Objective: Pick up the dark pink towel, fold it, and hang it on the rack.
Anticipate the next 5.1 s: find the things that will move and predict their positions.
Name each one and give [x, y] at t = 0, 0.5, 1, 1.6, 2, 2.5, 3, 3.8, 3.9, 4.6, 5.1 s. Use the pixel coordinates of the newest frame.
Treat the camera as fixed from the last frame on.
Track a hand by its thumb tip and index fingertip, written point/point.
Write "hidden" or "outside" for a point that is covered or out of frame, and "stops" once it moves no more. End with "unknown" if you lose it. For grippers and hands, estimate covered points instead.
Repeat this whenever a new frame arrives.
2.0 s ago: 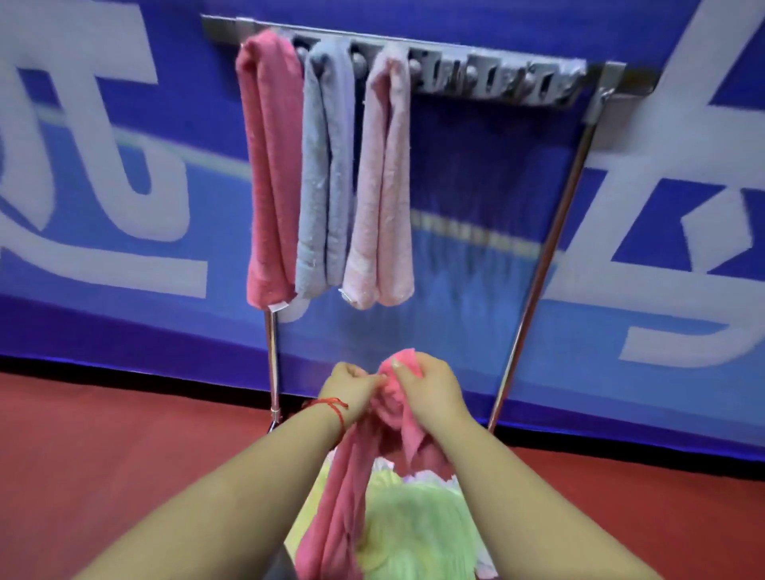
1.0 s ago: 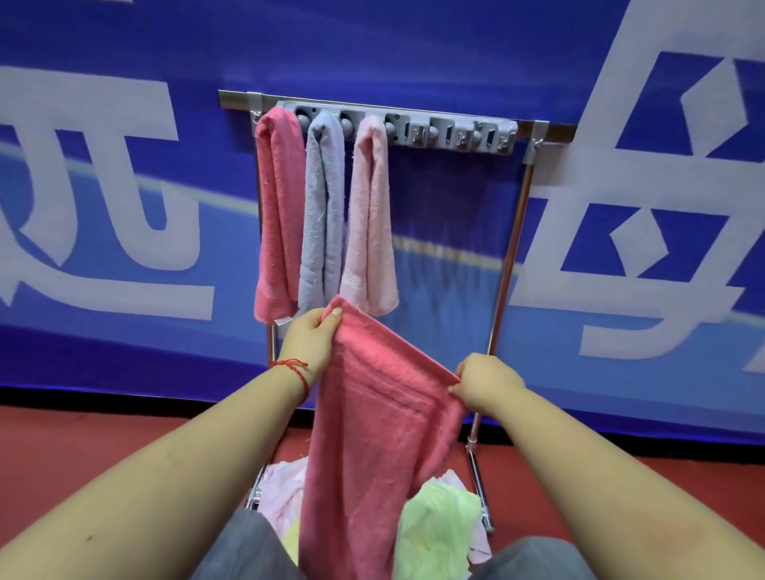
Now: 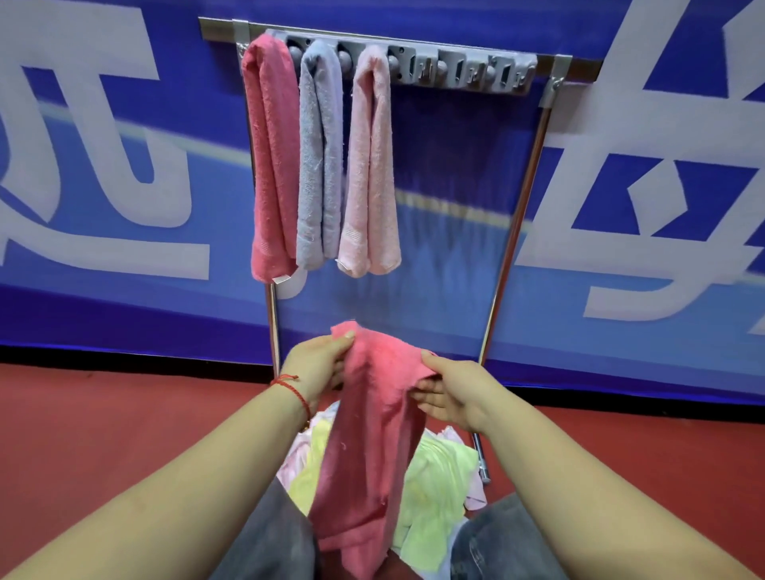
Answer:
dark pink towel: [371, 442] [384, 471] [380, 473] [387, 466] [407, 459] [387, 447] [394, 440] [401, 450] [400, 451] [377, 483] [382, 461]
left hand: [355, 337]/[348, 350] [382, 350]/[399, 341] [376, 352]/[391, 346] [392, 365]/[401, 364] [391, 350]/[399, 357] [358, 344]/[361, 346] [340, 330]/[343, 327] [360, 354]/[372, 349] [369, 351]/[381, 343] [391, 378]/[389, 350] [388, 368]/[399, 354]
right hand: [417, 353]/[414, 370] [408, 342]/[390, 345] [404, 354]/[404, 337] [383, 391]/[417, 383] [392, 375]/[423, 370] [438, 374]/[454, 373] [451, 333]/[447, 339] [457, 342]/[461, 359] [444, 347]/[451, 364] [393, 393]/[377, 355] [391, 388]/[404, 349]

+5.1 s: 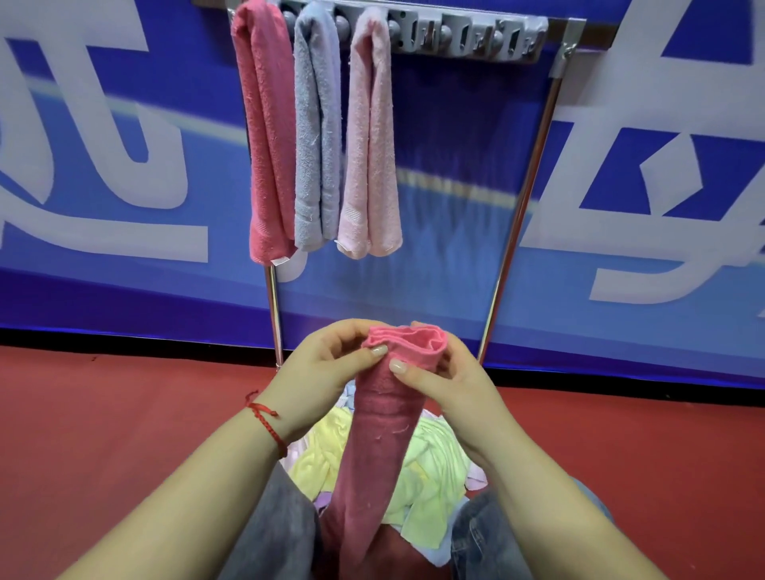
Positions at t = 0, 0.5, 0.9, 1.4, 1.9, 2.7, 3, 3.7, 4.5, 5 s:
dark pink towel: [380, 442] [380, 436] [406, 429] [415, 437] [389, 417] [435, 428] [415, 427] [384, 417] [382, 414] [428, 406]
left hand: [387, 349]/[398, 335] [370, 346]/[381, 327] [399, 387]/[416, 362] [417, 350]/[430, 360] [371, 288]/[385, 305] [432, 393]/[443, 394] [388, 346]/[407, 345] [373, 351]/[392, 358] [384, 301]/[402, 325] [399, 330]/[389, 314]
right hand: [389, 370]/[404, 330] [413, 340]/[397, 327] [419, 324]/[399, 322] [455, 309]/[411, 339] [397, 398]/[380, 388] [451, 302]/[420, 324] [453, 318]/[394, 360] [419, 352]/[405, 355] [427, 355]/[420, 329] [442, 325]/[424, 307]

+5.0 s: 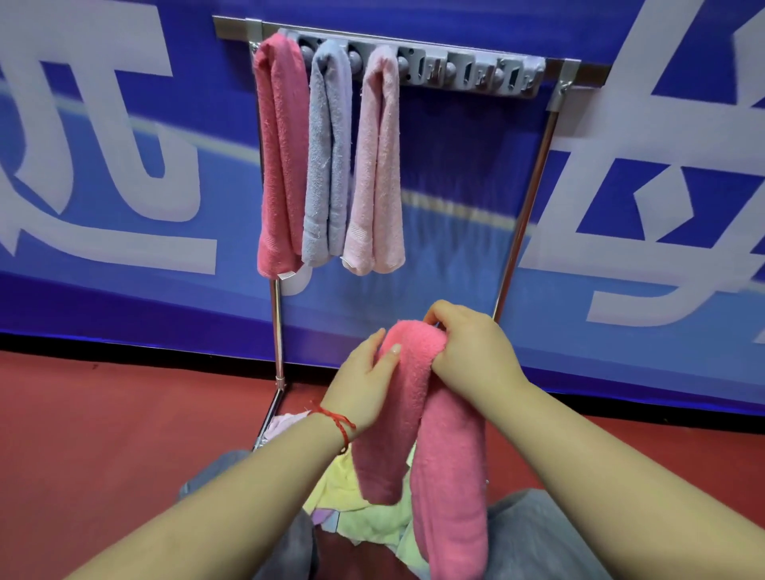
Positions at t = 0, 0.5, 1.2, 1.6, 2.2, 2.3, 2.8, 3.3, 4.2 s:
dark pink towel: [428, 419] [466, 389] [501, 200] [518, 129] [501, 79] [493, 81] [465, 107] [438, 106] [434, 107]
left hand: [402, 345]/[392, 329] [440, 312]/[445, 301] [410, 192]/[431, 172] [422, 97]/[437, 95] [445, 44]/[427, 61] [426, 33]/[424, 34] [407, 51]/[411, 46] [413, 77]/[416, 72] [420, 160]/[412, 148]
right hand: [443, 341]/[426, 323] [442, 291]/[448, 288] [485, 175]/[472, 169] [497, 110]/[487, 103] [496, 45]/[487, 45] [495, 35]/[486, 34] [480, 45]/[469, 37] [464, 123]/[463, 113] [436, 156]/[437, 159]

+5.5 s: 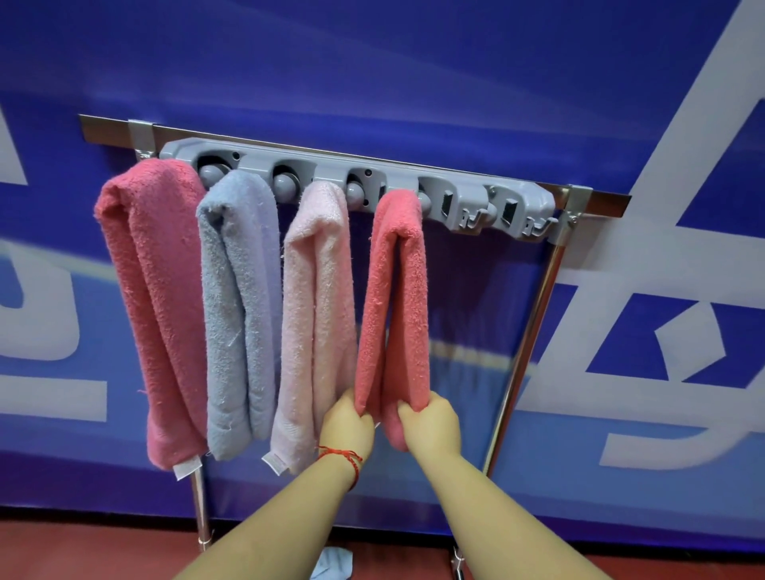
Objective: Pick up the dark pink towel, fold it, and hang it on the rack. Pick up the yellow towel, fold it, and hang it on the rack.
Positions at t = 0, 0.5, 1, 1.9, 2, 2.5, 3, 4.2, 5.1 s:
left hand: [368, 408]/[372, 400] [370, 490]/[364, 487] outside outside outside outside outside outside outside
right hand: [402, 398]/[404, 404] [400, 482]/[406, 478] outside outside outside outside outside outside outside

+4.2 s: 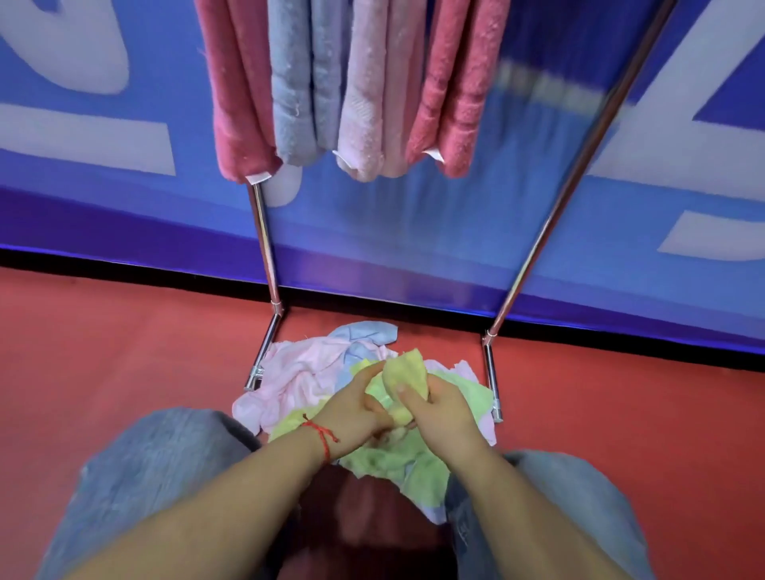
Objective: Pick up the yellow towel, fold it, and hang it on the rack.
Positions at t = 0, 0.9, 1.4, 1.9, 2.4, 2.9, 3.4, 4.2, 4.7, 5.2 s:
yellow towel: [388, 395] [380, 554] outside [370, 546] [389, 495] [362, 553] [374, 527] [380, 509] [367, 509] [369, 547]
left hand: [407, 426]/[406, 377] [352, 481]/[363, 465] [395, 495]/[378, 511] [380, 448]/[374, 444] [344, 419]/[346, 426] [395, 473]/[391, 465] [355, 444]/[362, 443] [359, 428]/[362, 451] [349, 418]/[354, 439] [385, 443]/[402, 459]
right hand: [394, 384]/[397, 400] [432, 498]/[414, 493] [384, 527]/[394, 480] [421, 468]/[413, 491] [505, 430]/[488, 419] [382, 492]/[396, 420] [443, 447]/[444, 448] [446, 446]/[454, 439] [437, 460]/[420, 441] [404, 499]/[388, 448]

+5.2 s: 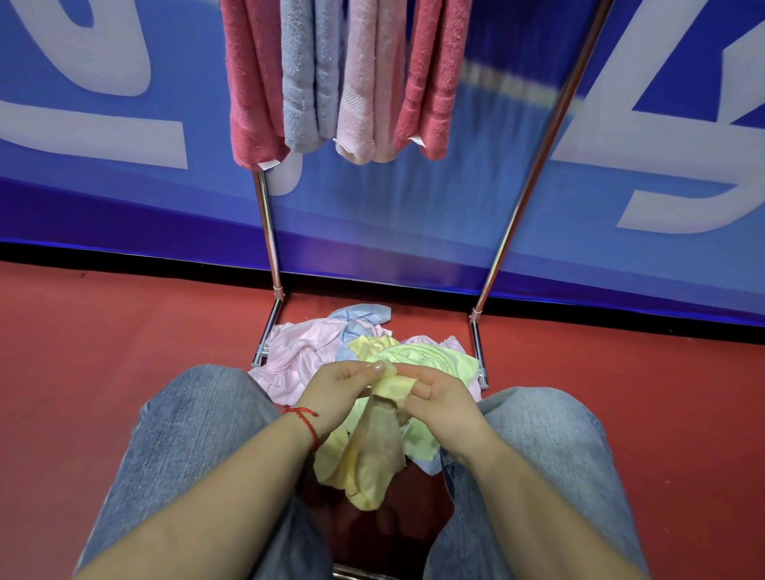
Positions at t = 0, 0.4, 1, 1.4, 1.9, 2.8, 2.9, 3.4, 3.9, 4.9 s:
yellow towel: [373, 442] [376, 442] [380, 444] [383, 450] [378, 454] [376, 448] [371, 441] [368, 430] [371, 430] [442, 158]
left hand: [383, 364]/[396, 375] [388, 364]/[400, 389] [391, 363]/[397, 390] [403, 392]/[407, 388] [401, 387]/[402, 394] [379, 369]/[379, 370] [365, 364]/[368, 364] [318, 352]/[327, 353] [315, 357]/[328, 362] outside
right hand: [399, 406]/[386, 371] [402, 383]/[399, 389] [388, 387]/[403, 396] [391, 392]/[404, 394] [387, 394]/[395, 371] [404, 395]/[417, 385] [409, 395]/[426, 388] [430, 398]/[447, 404] [422, 399]/[432, 400] outside

